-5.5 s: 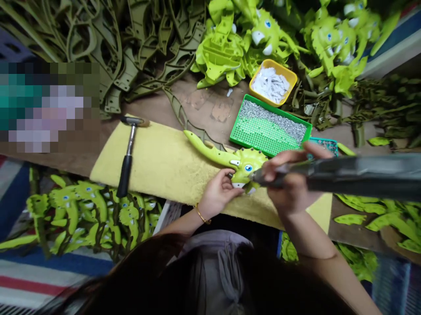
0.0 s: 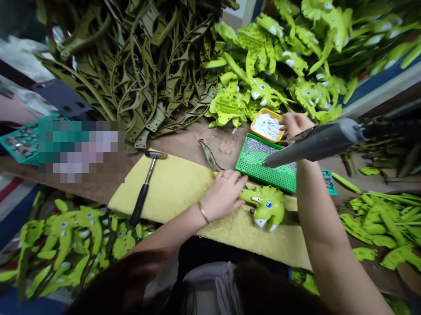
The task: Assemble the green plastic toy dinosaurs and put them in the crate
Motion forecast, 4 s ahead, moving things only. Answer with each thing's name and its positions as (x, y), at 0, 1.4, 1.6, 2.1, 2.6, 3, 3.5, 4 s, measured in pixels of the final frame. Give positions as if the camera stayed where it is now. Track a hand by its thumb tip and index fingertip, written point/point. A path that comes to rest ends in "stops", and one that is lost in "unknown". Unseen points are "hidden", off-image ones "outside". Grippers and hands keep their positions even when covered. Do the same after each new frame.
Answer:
green toy dinosaur with olive limbs: (266, 204) (146, 205) (166, 201) (148, 202) (96, 233) (102, 249) (131, 252) (148, 243)
black-handled hammer: (145, 186) (145, 186) (145, 186) (145, 186) (145, 186) (158, 180) (209, 174) (196, 228)
small white plastic pin: hidden hidden (185, 235) (156, 231) hidden hidden hidden hidden
left hand: (241, 198)/(241, 177) (149, 244)/(152, 231) (166, 235)/(171, 225) (152, 236)/(160, 222) (93, 269)/(104, 251) (100, 279)/(96, 261) (119, 283)/(104, 266) (142, 269)/(134, 255)

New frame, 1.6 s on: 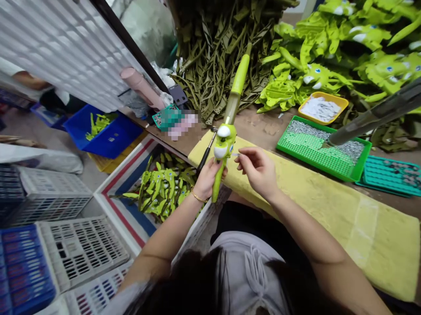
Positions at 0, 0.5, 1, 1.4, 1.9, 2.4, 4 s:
green toy dinosaur with olive limbs: (224, 143) (214, 143) (185, 161) (184, 175) (194, 187) (204, 184) (172, 199)
black-handled hammer: (207, 152) (207, 152) (207, 152) (215, 146) (253, 140) (240, 173) (252, 181)
small white plastic pin: (235, 155) (219, 152) hidden hidden hidden hidden hidden
left hand: (222, 159)/(223, 164) (214, 159)/(216, 162) (184, 175)/(185, 175) (182, 188)/(180, 183) (188, 199)/(181, 190) (200, 196)/(196, 189) (172, 203)/(169, 205)
right hand: (241, 157)/(241, 154) (221, 154)/(223, 152) (195, 154)/(202, 152) (212, 154)/(213, 147) (253, 161)/(251, 147) (246, 185)/(241, 170) (255, 197)/(256, 185)

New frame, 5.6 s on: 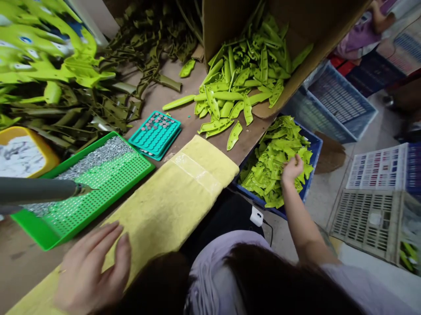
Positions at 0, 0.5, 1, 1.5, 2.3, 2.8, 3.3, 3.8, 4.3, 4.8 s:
hollow green dinosaur half-shell: hidden (189, 197) (137, 201) (131, 205) (132, 207) (142, 204) (159, 207) (159, 219) (145, 207) (146, 204)
left hand: (131, 235)/(128, 227) (163, 212)/(155, 187) (115, 214)/(110, 198) (114, 215)/(112, 196) (115, 216)/(113, 196) (120, 218)/(115, 199) (144, 223)/(129, 215) (143, 207)/(145, 201) (133, 257)/(133, 248) outside
right hand: (295, 158)/(296, 156) (249, 129)/(237, 137) (161, 130)/(161, 129) (130, 191)/(134, 188) (134, 196)/(132, 194) (148, 181)/(147, 174) (167, 183)/(166, 182) (171, 203)/(168, 204) (167, 208)/(159, 211) (163, 208)/(162, 204)

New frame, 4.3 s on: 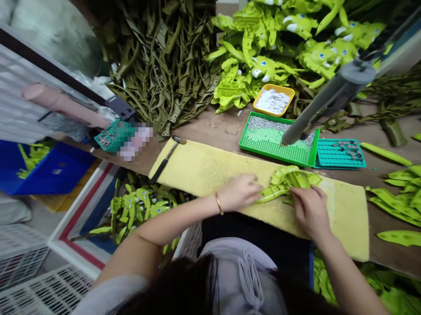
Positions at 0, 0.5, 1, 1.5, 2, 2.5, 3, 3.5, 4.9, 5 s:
hollow green dinosaur half-shell: (291, 181) (291, 178) (300, 180) (302, 179) (293, 179) (292, 176) (291, 175) (293, 179) (304, 179) (302, 179)
curved olive openwork limb: hidden hidden (228, 94) (238, 177) (243, 180) (243, 176) (246, 168) (246, 167) (256, 167) (255, 166)
left hand: (256, 190)/(254, 185) (217, 104)/(205, 91) (240, 123)/(230, 94) (262, 190)/(265, 175) (267, 189)/(271, 176) (270, 190)/(274, 177) (268, 187)/(275, 176) (238, 167)/(231, 164) (282, 188)/(282, 184) (281, 190)/(283, 185)
right hand: (295, 196)/(289, 191) (296, 195)/(296, 191) (296, 195)/(296, 193) (294, 197)/(291, 193) (288, 183)/(284, 176) (289, 183)/(285, 177) (286, 183)/(283, 177) (289, 183)/(288, 175) (285, 191)/(282, 188) (287, 191)/(283, 189)

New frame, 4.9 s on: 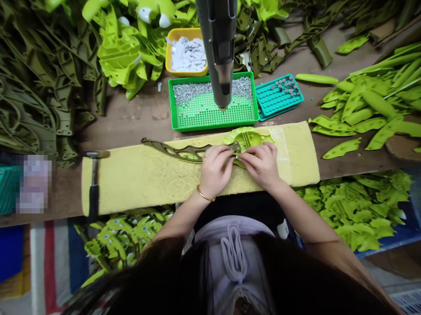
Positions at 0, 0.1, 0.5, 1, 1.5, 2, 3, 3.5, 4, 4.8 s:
hollow green dinosaur half-shell: (247, 142) (245, 143) (243, 142) (247, 143) (248, 143) (248, 143) (234, 138) (233, 136) (238, 142) hidden
curved olive openwork limb: (191, 152) (189, 152) (185, 154) (189, 153) (189, 152) (189, 153) (172, 144) (167, 138) (175, 149) (176, 151)
green dinosaur half-shell with blue eye: hidden hidden hidden hidden hidden hidden hidden hidden (281, 164) (234, 145)
left hand: (235, 159)/(235, 154) (235, 161)/(236, 155) (235, 162)/(238, 156) (244, 167)/(241, 162) (243, 156)/(239, 160) (243, 156)/(239, 160) (229, 155)/(228, 160) (226, 159)/(229, 158) (235, 209)/(237, 167) (183, 169)/(174, 164)
right hand: (241, 159)/(238, 157) (243, 158)/(239, 157) (241, 156)/(241, 156) (249, 165)/(248, 162) (250, 166)/(248, 162) (249, 164)/(247, 163) (243, 138)/(247, 139) outside (296, 156)/(286, 150) (249, 156)/(241, 130)

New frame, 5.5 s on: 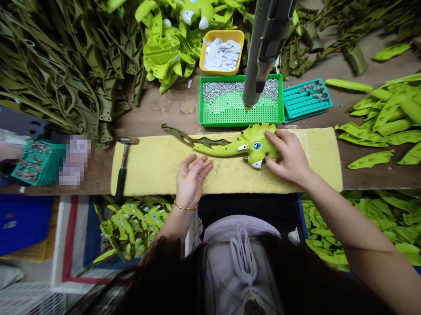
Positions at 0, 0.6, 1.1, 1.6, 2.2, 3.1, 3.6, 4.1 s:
curved olive openwork limb: (203, 141) (204, 140) (202, 140) (198, 135) (215, 153) (187, 150) (197, 148) (198, 160)
green dinosaur half-shell with blue eye: (256, 145) (254, 145) (256, 144) (266, 143) (270, 140) (245, 153) (258, 151) (271, 164)
left hand: (204, 161)/(195, 157) (204, 160)/(196, 157) (210, 151)/(207, 149) (213, 150)/(199, 142) (219, 160)/(220, 147) (195, 164)/(210, 155) (268, 152)/(261, 133) (274, 175)/(272, 154)
right hand: (268, 157)/(265, 133) (266, 157)/(263, 132) (266, 157)/(264, 132) (290, 131)/(289, 149) (294, 142)/(287, 131) (335, 50)/(337, 38) unknown

